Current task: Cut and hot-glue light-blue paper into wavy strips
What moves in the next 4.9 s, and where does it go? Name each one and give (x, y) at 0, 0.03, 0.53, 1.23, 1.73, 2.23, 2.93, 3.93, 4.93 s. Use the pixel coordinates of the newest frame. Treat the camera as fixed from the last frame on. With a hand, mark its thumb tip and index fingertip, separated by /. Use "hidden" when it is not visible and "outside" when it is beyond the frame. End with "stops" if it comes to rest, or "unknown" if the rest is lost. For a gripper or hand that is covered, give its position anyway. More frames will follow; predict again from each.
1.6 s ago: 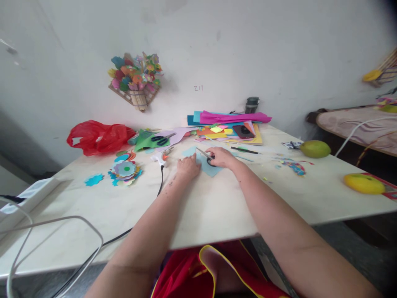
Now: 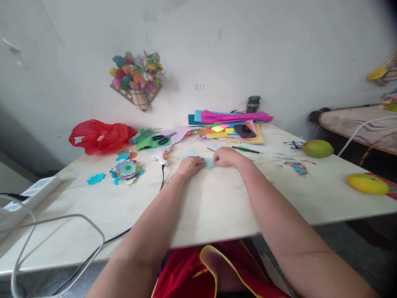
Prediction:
right hand: (216, 164)/(214, 165) (217, 165)/(215, 165) (216, 156)/(215, 155) (225, 162)/(221, 162) (213, 165)/(212, 163) (211, 166)/(212, 165) (210, 167)/(211, 166) (210, 166)/(211, 166) (217, 167)/(219, 167)

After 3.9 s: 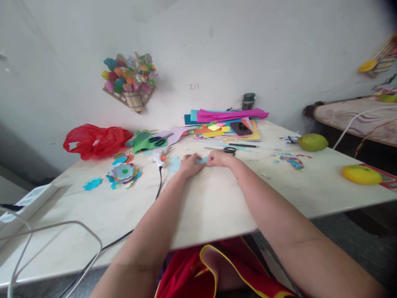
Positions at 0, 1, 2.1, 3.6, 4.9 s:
left hand: (203, 165)/(200, 159) (207, 164)/(201, 157) (206, 163)/(200, 155) (195, 168)/(197, 164) (196, 164)/(197, 165)
right hand: (207, 166)/(209, 166) (214, 166)/(217, 165) (217, 164)/(216, 149) (206, 165)/(204, 164) (202, 164)/(204, 164)

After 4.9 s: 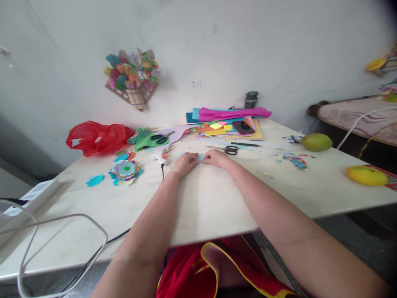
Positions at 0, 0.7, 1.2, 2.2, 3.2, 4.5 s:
light-blue paper sheet: (200, 157) (200, 157) (200, 157) (196, 159) (195, 159) (192, 157)
left hand: (198, 162)/(198, 163) (197, 162)/(197, 162) (196, 162)/(196, 155) (194, 164)/(194, 164) (189, 162)/(190, 159) (177, 161)/(176, 152)
right hand: (204, 162)/(205, 162) (203, 162)/(206, 162) (203, 162)/(206, 161) (200, 162)/(198, 161) (196, 163)/(199, 161) (203, 163)/(192, 165)

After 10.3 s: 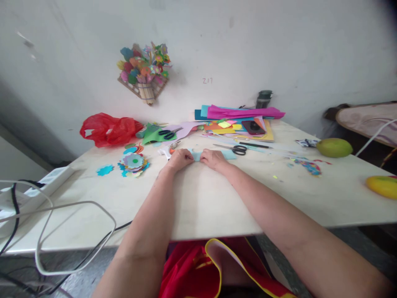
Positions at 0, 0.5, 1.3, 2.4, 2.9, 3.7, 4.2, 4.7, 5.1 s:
left hand: (192, 161)/(192, 160) (192, 160)/(192, 161) (191, 161)/(192, 161) (205, 168)/(201, 160) (206, 168)/(198, 160) (207, 166)/(201, 162) (207, 167)/(193, 161) (196, 162)/(199, 159) (197, 162)/(199, 162)
right hand: (202, 160)/(200, 161) (203, 159)/(200, 159) (205, 161)/(201, 161) (206, 161)/(201, 161) (207, 161)/(201, 161) (208, 161)/(205, 161) (207, 160)/(207, 162) (208, 159)/(206, 162) (210, 159)/(208, 162)

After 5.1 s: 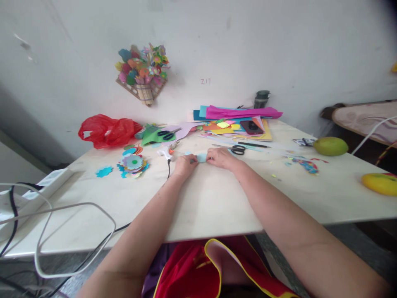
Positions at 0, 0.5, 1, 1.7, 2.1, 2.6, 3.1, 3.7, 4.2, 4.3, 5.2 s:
left hand: (196, 163)/(198, 162) (196, 163)/(197, 162) (196, 163)/(197, 162) (195, 163)/(194, 164) (195, 163)/(193, 164) (196, 161)/(199, 160) (207, 168)/(200, 162) (207, 168)/(201, 165) (185, 156)/(185, 156) (188, 158)/(187, 157) (190, 163)/(188, 163)
right hand: (209, 160)/(207, 162) (204, 160)/(204, 161) (203, 161)/(205, 162) (202, 161)/(206, 160) (202, 162)/(207, 161) (203, 162)/(206, 161) (203, 161)/(206, 161) (203, 160)/(200, 159) (203, 161)/(199, 162) (202, 161)/(199, 161) (199, 162)/(199, 162)

